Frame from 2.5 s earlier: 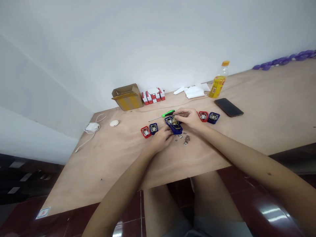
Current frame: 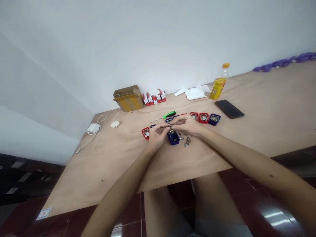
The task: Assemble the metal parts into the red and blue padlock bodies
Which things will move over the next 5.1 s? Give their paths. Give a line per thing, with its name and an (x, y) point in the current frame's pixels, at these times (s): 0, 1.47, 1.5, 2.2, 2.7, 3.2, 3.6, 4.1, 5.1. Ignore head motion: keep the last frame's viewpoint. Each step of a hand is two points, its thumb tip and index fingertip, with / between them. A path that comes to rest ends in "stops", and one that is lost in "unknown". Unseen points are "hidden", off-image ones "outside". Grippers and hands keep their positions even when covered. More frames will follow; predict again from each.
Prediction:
right hand: (171, 129)/(171, 125) (171, 126)/(172, 126) (171, 126)/(173, 126) (178, 131)/(178, 133) (181, 133)/(181, 134) (174, 128)/(172, 129) (172, 127)/(169, 127) stops

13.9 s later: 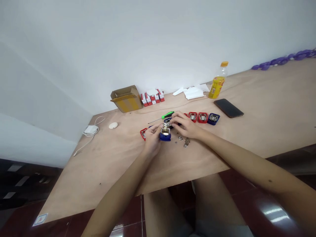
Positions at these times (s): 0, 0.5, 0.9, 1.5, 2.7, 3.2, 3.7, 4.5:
left hand: (164, 124)/(164, 124) (158, 120)/(158, 120) (162, 122)/(161, 121) (168, 125)/(166, 123) (170, 125)/(168, 123) (171, 126)/(170, 125) stops
right hand: (174, 125)/(170, 127) (177, 132)/(178, 134) (176, 131)/(177, 131) (172, 123)/(168, 122) (171, 126)/(168, 125) (170, 129)/(168, 129) stops

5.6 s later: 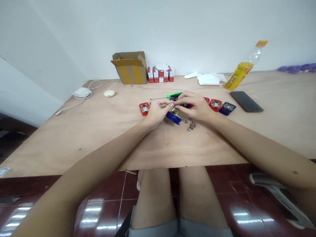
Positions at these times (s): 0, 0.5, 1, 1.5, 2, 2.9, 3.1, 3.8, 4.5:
right hand: (177, 107)/(173, 107) (178, 108)/(172, 107) (178, 107)/(173, 106) (178, 106)/(172, 103) stops

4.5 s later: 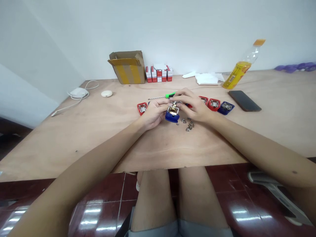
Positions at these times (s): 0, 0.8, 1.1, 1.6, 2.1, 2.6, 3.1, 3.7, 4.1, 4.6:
blue padlock body with metal mechanism: (173, 113) (173, 112) (178, 118) (176, 114) (178, 112) (178, 110) (178, 109) (177, 109) (175, 108) (166, 103)
left hand: (177, 105)/(176, 103) (176, 103)/(174, 101) (180, 107)/(178, 104) (177, 103)/(174, 100) (179, 105)/(177, 102) (178, 104)/(177, 101) (179, 105)/(176, 102) (177, 107)/(177, 103) (173, 101)/(175, 96) (163, 94)/(160, 90)
right hand: (178, 105)/(171, 102) (178, 104)/(174, 105) (178, 104)/(175, 103) (176, 105)/(178, 104) (178, 102)/(178, 106) (177, 102)/(178, 103) (177, 102)/(177, 104) (176, 105)/(177, 105) (178, 101)/(175, 102) (170, 115)/(170, 105)

